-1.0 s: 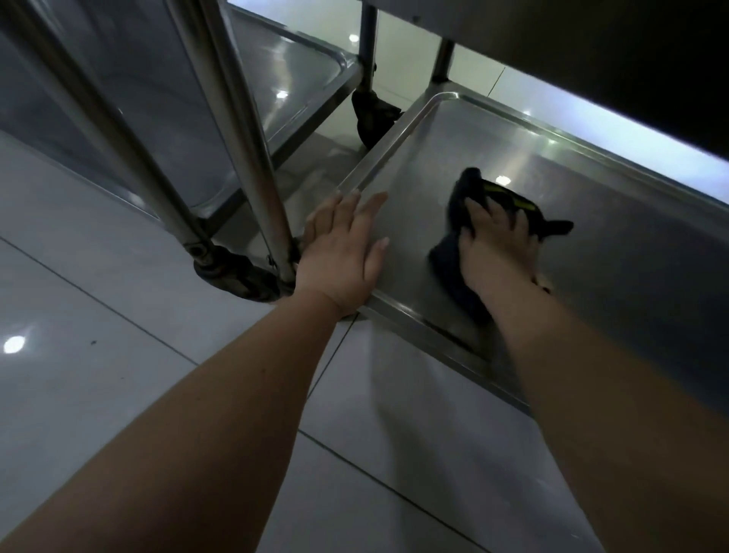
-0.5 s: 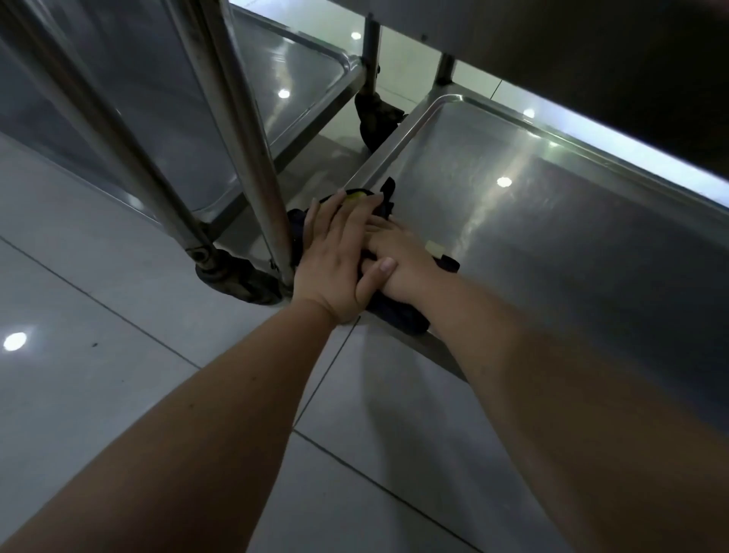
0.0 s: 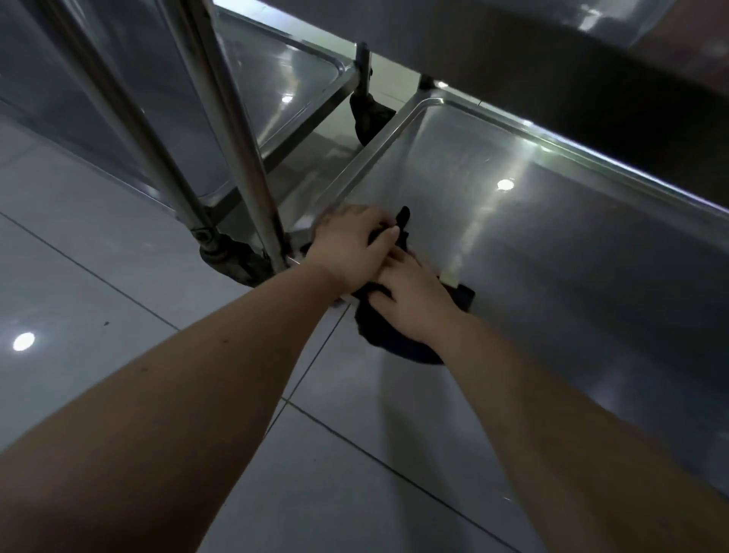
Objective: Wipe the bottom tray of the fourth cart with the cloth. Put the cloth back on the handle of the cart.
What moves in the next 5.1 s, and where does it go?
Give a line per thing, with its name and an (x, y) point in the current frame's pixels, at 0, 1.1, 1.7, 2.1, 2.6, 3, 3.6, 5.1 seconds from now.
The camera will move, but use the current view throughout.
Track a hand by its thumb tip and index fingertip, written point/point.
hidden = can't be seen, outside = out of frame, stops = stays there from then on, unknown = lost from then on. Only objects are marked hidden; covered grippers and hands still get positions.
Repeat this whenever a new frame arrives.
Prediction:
black and yellow cloth: (393, 291) (569, 398) (530, 421) hidden hidden hidden hidden hidden
left hand: (391, 224)/(392, 225) (575, 429)/(557, 369) (517, 467)/(505, 382) outside/(403, 535) unknown
right hand: (366, 286)/(348, 270) (560, 432)/(587, 394) (554, 463)/(543, 390) unknown

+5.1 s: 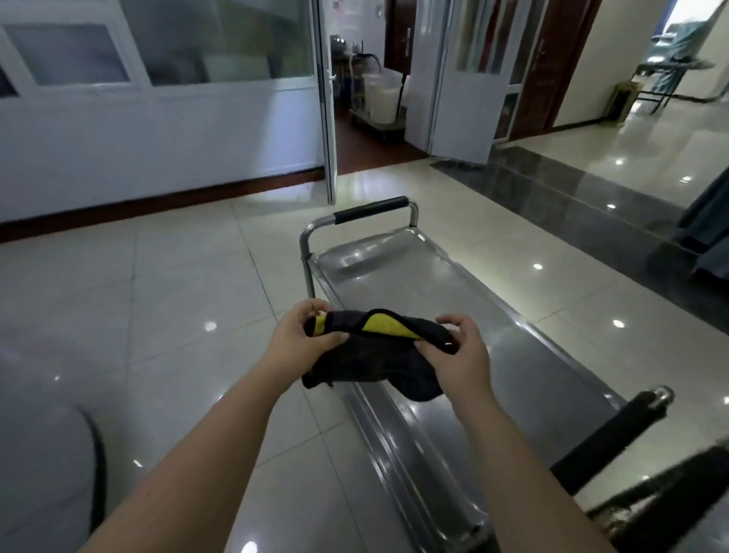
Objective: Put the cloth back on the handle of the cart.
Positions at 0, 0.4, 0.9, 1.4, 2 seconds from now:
black and yellow cloth: (378, 351) (326, 264) (331, 213) (350, 192) (370, 211)
left hand: (348, 334)/(336, 314) (305, 252)/(295, 239) (319, 200)/(316, 191) (345, 180)/(343, 174) (369, 203)/(372, 201)
right hand: (417, 343)/(434, 323) (358, 257)/(363, 241) (355, 218)/(364, 206) (372, 192)/(377, 185) (376, 211)/(392, 209)

